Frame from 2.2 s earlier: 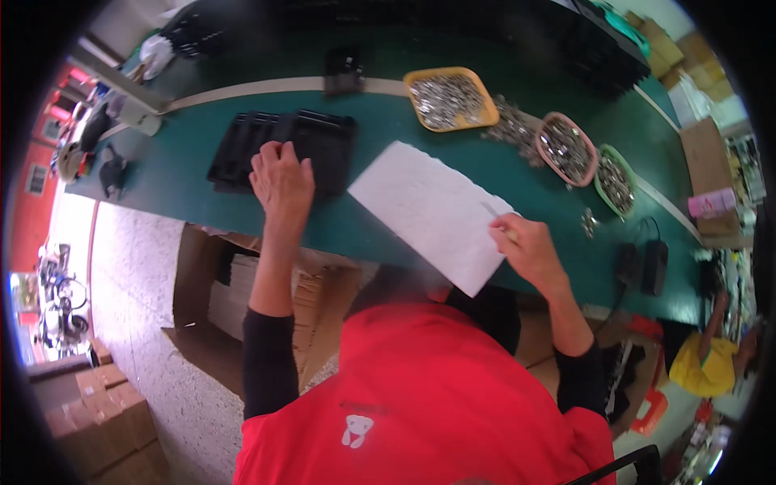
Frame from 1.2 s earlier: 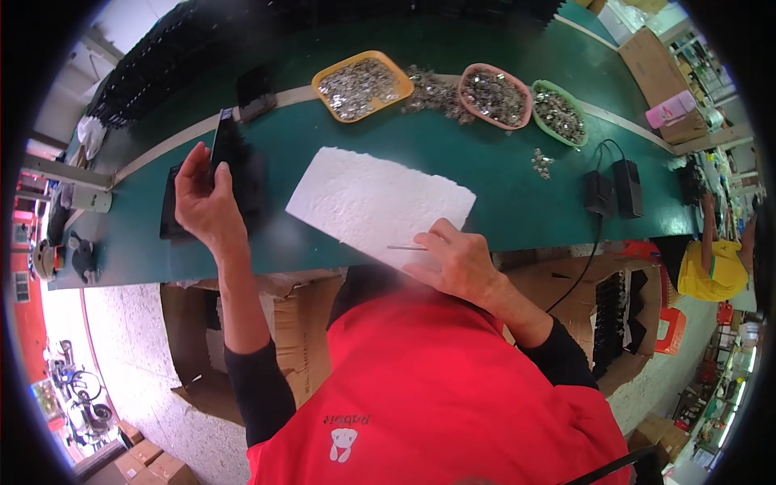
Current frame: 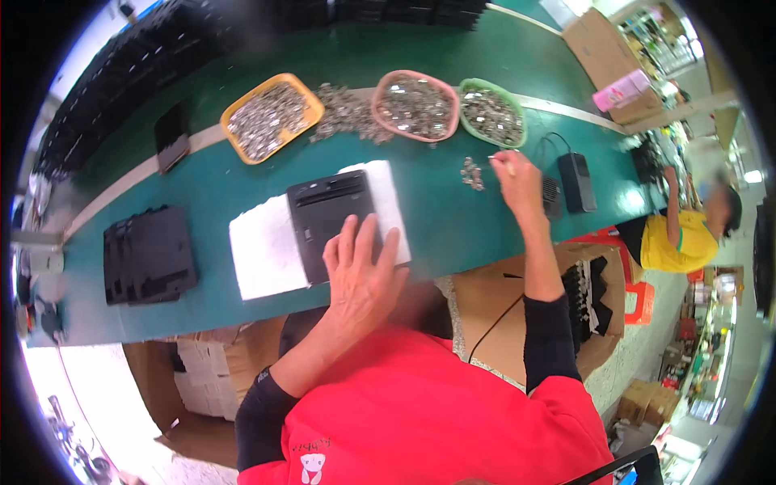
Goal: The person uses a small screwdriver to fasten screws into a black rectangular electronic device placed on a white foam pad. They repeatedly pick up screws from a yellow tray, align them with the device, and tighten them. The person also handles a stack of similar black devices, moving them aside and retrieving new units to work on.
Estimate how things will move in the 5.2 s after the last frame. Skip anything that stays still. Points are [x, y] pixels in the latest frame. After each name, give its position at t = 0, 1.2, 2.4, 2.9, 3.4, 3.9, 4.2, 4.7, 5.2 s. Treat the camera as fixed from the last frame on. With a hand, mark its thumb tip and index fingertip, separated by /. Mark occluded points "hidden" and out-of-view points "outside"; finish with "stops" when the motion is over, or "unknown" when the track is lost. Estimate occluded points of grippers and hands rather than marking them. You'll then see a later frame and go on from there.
black rectangular plastic panel: [331, 221] [343, 223] [345, 222] [349, 223] [329, 231] [334, 260] stops
small wooden-handled screwdriver: [507, 166] [398, 186] [403, 176] [387, 163] [336, 165] [329, 216] [325, 221] stops
left hand: [397, 271]/[391, 231] [384, 260]/[365, 217] [385, 261]/[366, 217] [381, 262]/[361, 215] [376, 271]/[346, 224] [359, 306]/[333, 252] [365, 299]/[336, 246] [363, 302]/[339, 243] [363, 302]/[329, 247]
right hand: [493, 160]/[494, 158] [381, 192]/[382, 186] [380, 190]/[388, 187] [375, 185]/[381, 178] [322, 189]/[326, 180] [342, 228]/[328, 210] [344, 238]/[324, 216] [344, 245]/[324, 219] [344, 245]/[324, 214]

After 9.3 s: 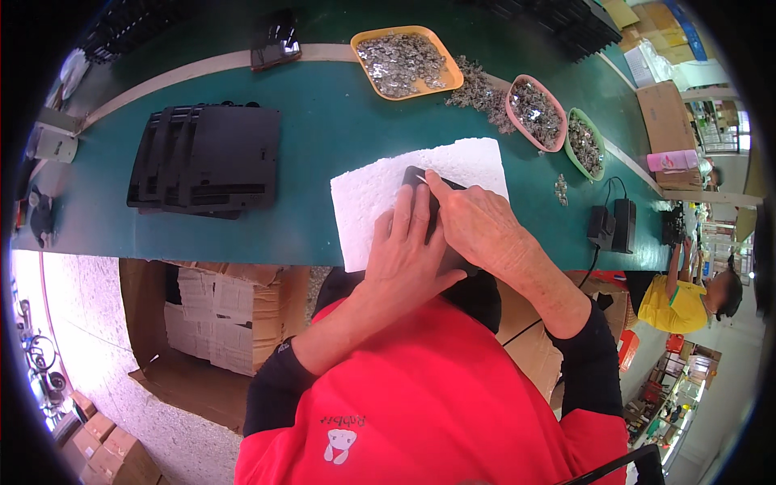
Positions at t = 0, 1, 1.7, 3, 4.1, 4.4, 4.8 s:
black rectangular plastic panel: [436, 222] [441, 227] [441, 231] [446, 231] [456, 213] [451, 221] [433, 229]
small wooden-handled screwdriver: [427, 183] [419, 175] [433, 180] [421, 168] [448, 96] [454, 106] [463, 119]
left hand: [454, 272]/[452, 213] [457, 271]/[446, 209] [452, 268]/[448, 211] [451, 264]/[443, 208] [442, 264]/[440, 199] [473, 262]/[447, 200] [477, 251]/[450, 193]
right hand: [446, 210]/[435, 174] [441, 183]/[444, 187] [464, 201]/[449, 186] [450, 177]/[444, 174] [458, 118]/[457, 110] [450, 103]/[449, 94] [450, 91]/[456, 90]

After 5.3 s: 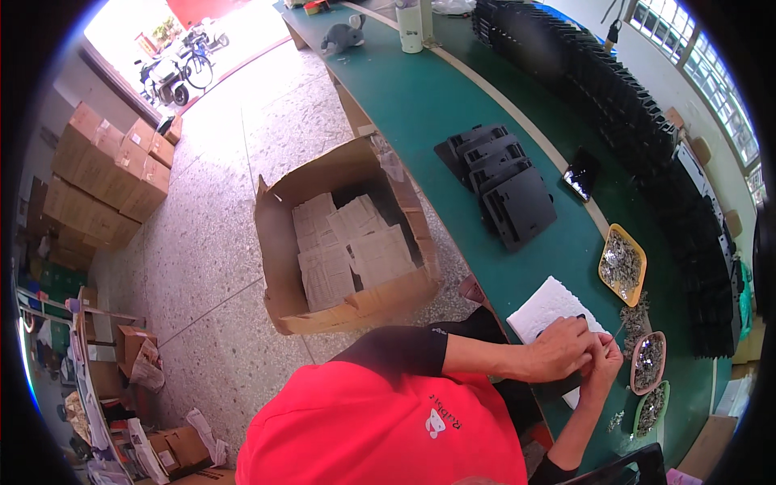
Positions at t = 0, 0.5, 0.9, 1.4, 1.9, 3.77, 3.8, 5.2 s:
small wooden-handled screwdriver: [612, 338] [611, 355] [586, 348] [579, 338] [577, 316] [596, 332] [595, 335] [577, 346]
left hand: [582, 364]/[583, 344] [590, 342]/[586, 341] [570, 320]/[564, 323] [564, 319]/[566, 314] [559, 331]/[561, 325] [552, 313]/[551, 316] [553, 313]/[552, 317] [558, 316]/[557, 311]
right hand: [596, 334]/[594, 337] [596, 347]/[592, 343] [582, 350]/[583, 347] [577, 338]/[579, 335] [577, 327]/[577, 331] [588, 335]/[585, 338] [587, 338]/[584, 341] [574, 352]/[564, 360]

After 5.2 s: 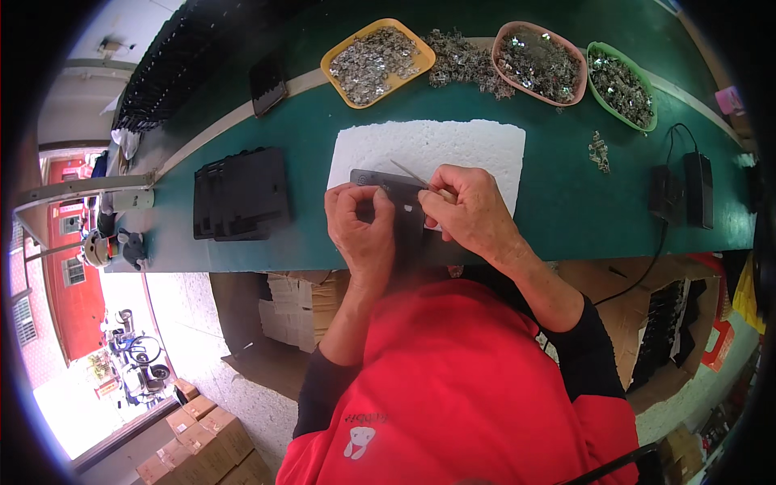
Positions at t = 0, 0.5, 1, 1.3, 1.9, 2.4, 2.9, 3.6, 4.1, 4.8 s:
black rectangular plastic panel: [400, 224] [402, 224] [402, 226] [407, 223] [401, 216] [410, 215] [412, 213] [415, 214] [416, 213] [407, 221]
small wooden-handled screwdriver: [427, 184] [427, 187] [428, 189] [430, 187] [444, 164] [421, 175] [422, 175] [422, 174] [444, 161] [450, 165]
left hand: [380, 192]/[372, 193] [381, 193]/[375, 194] [382, 189]/[373, 190] [383, 188]/[379, 185] [420, 212]/[402, 180] [409, 205]/[380, 169] [416, 202]/[382, 166] [416, 203]/[387, 167] [403, 196]/[386, 167] [397, 100]/[397, 101]
right hand: [429, 195]/[440, 208] [426, 196]/[433, 205] [429, 199]/[443, 208] [428, 197]/[437, 207] [443, 180]/[453, 190] [450, 182]/[428, 168] [455, 187]/[425, 170] [443, 199]/[427, 179] [440, 172]/[446, 162] [442, 173]/[450, 169]

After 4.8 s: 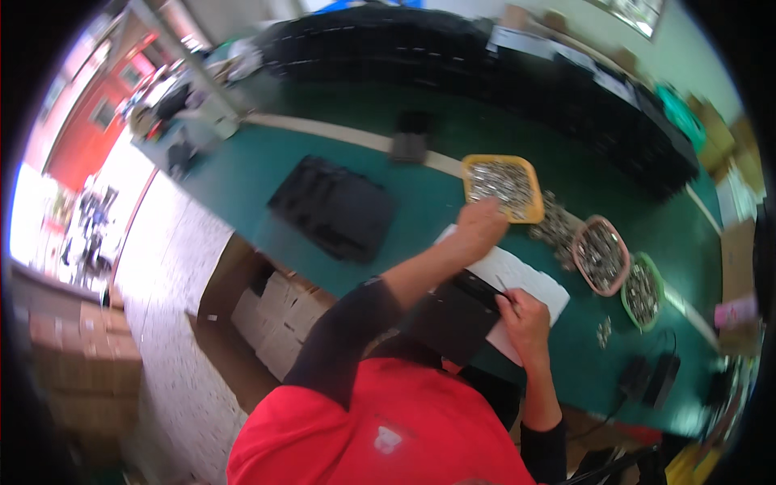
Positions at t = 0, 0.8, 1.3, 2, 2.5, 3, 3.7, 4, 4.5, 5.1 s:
black rectangular plastic panel: [455, 315] [458, 311] [458, 312] [466, 299] [464, 300] [464, 300] [462, 300] [459, 299] [468, 301] [466, 302]
small wooden-handled screwdriver: [508, 295] [514, 290] [510, 290] [525, 288] [519, 292] [513, 292] [510, 294] [511, 293] [510, 297] [517, 299]
left hand: [496, 224]/[495, 224] [489, 202]/[492, 201] [486, 196]/[487, 194] [464, 253]/[460, 252] [458, 260]/[455, 259] [459, 261]/[455, 260] [461, 260]/[456, 259] [455, 256]/[448, 255] [459, 272]/[461, 261] [453, 286]/[467, 260]

